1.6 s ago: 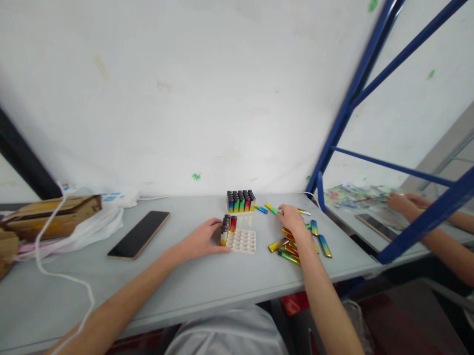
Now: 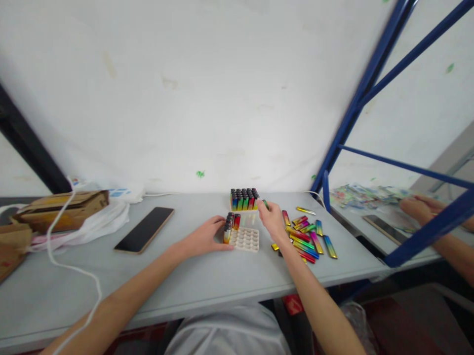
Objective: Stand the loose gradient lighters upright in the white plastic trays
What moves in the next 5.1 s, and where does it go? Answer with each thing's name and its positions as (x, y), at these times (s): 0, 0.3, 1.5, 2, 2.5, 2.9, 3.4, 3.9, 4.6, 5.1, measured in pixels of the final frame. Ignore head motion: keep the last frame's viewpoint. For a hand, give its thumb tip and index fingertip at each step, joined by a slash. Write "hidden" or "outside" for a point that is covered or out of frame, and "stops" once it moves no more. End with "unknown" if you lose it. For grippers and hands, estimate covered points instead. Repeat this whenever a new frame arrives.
green-gold gradient lighter: (266, 205) (262, 203) (236, 224) (236, 224) (236, 224) (236, 224) (236, 224) (236, 224) hidden hidden
blue-gold gradient lighter: (263, 207) (263, 207) (263, 207) (263, 207) (268, 210) (263, 204) (256, 208) (256, 206) (236, 225) (235, 224)
right hand: (256, 199)/(262, 215) (255, 199)/(257, 211) (244, 223)/(248, 227) (267, 218)/(263, 217) (269, 212)/(267, 209) (262, 198)/(259, 197) (245, 202)/(251, 216) (249, 202)/(249, 212) (235, 227)/(239, 232) (271, 216)/(270, 217)

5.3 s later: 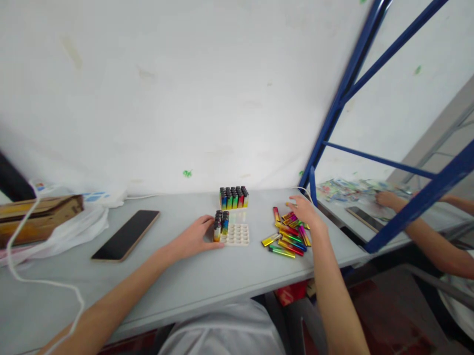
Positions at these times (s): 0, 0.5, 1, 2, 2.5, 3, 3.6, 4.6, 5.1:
silver-gold gradient lighter: (294, 207) (294, 208) (268, 200) (242, 209) (232, 225) (225, 227) stops
blue-gold gradient lighter: (305, 224) (305, 224) (305, 224) (305, 224) (305, 224) (305, 224) (305, 224) (273, 199) (248, 208)
right hand: (290, 204)/(286, 200) (295, 209)/(291, 210) (266, 188)/(268, 199) (231, 206)/(236, 217) (222, 227)/(233, 236) (219, 235)/(229, 235) (298, 215)/(301, 214) (271, 196)/(269, 193) (238, 201)/(246, 216)

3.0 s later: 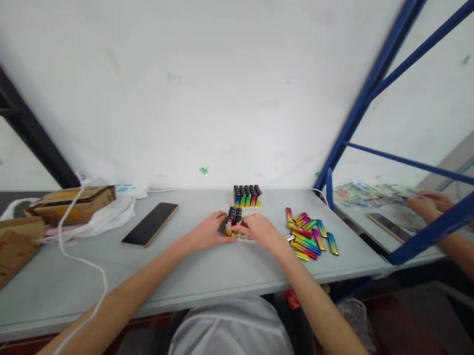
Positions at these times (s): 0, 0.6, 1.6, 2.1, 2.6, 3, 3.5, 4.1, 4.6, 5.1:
blue-gold gradient lighter: (321, 229) (321, 229) (287, 198) (262, 205) (256, 203) (242, 225) (237, 228) (234, 229) stops
right hand: (231, 230)/(240, 232) (312, 217)/(315, 216) (284, 195)/(282, 193) (251, 199)/(259, 214) (245, 202)/(249, 213) (233, 224)/(246, 235) (233, 227)/(244, 237) (232, 234)/(242, 241) (281, 217)/(280, 219) (326, 236)/(326, 229)

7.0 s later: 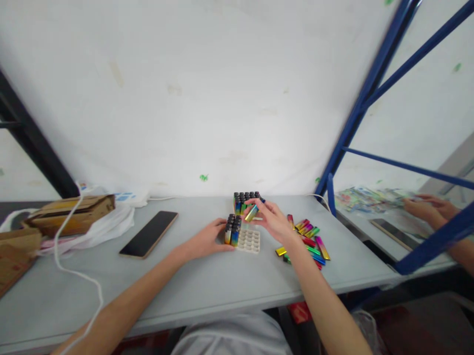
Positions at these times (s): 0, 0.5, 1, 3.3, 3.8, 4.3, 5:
blue-gold gradient lighter: (254, 210) (261, 213) (254, 216) (245, 224) stops
red-gold gradient lighter: (290, 220) (290, 220) (290, 220) (272, 204) (261, 215) (255, 219) (248, 225)
right hand: (256, 200)/(247, 206) (250, 205)/(255, 223) (245, 212)/(250, 220) (264, 204)/(264, 204) (250, 207)/(257, 225) unknown

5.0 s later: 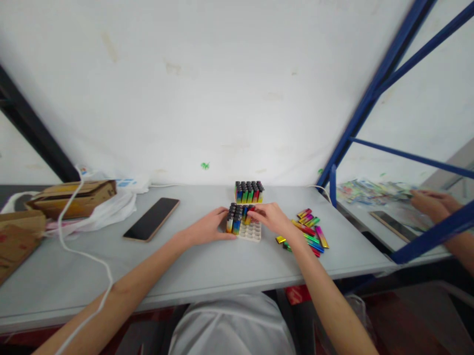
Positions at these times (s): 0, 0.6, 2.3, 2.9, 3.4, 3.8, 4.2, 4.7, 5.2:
red-gold gradient lighter: (304, 214) (304, 214) (302, 207) (288, 197) (264, 204) (264, 204) (254, 211) (245, 215) (245, 215)
right hand: (246, 213)/(253, 221) (248, 218)/(251, 221) (297, 208)/(299, 203) (283, 193)/(283, 195) (253, 199)/(262, 211) (254, 200)/(261, 211) (247, 206)/(253, 213) (245, 219)/(251, 225) (246, 220)/(249, 222)

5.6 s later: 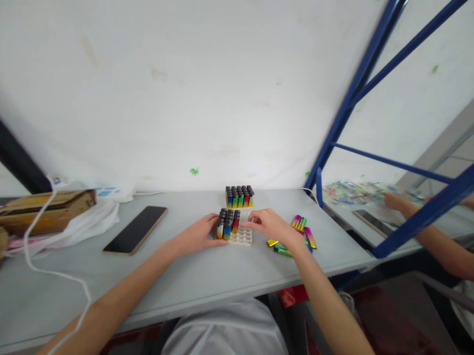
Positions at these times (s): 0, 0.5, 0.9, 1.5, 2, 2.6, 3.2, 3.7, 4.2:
magenta-gold gradient lighter: (310, 238) (310, 238) (310, 238) (310, 238) (299, 219) (261, 203) (253, 207) (248, 224) (235, 226)
silver-gold gradient lighter: (274, 242) (272, 233) (261, 225) (261, 225) (261, 225) (261, 225) hidden hidden hidden
green-gold gradient lighter: hidden (282, 243) (272, 234) (271, 234) (271, 234) (271, 234) hidden hidden hidden
right hand: (245, 224)/(249, 225) (278, 229)/(276, 219) (268, 221)/(267, 211) (293, 205)/(293, 201) (293, 216)/(294, 217) (253, 197)/(258, 211) (245, 204)/(250, 214) (239, 217)/(246, 225) (234, 228)/(240, 236)

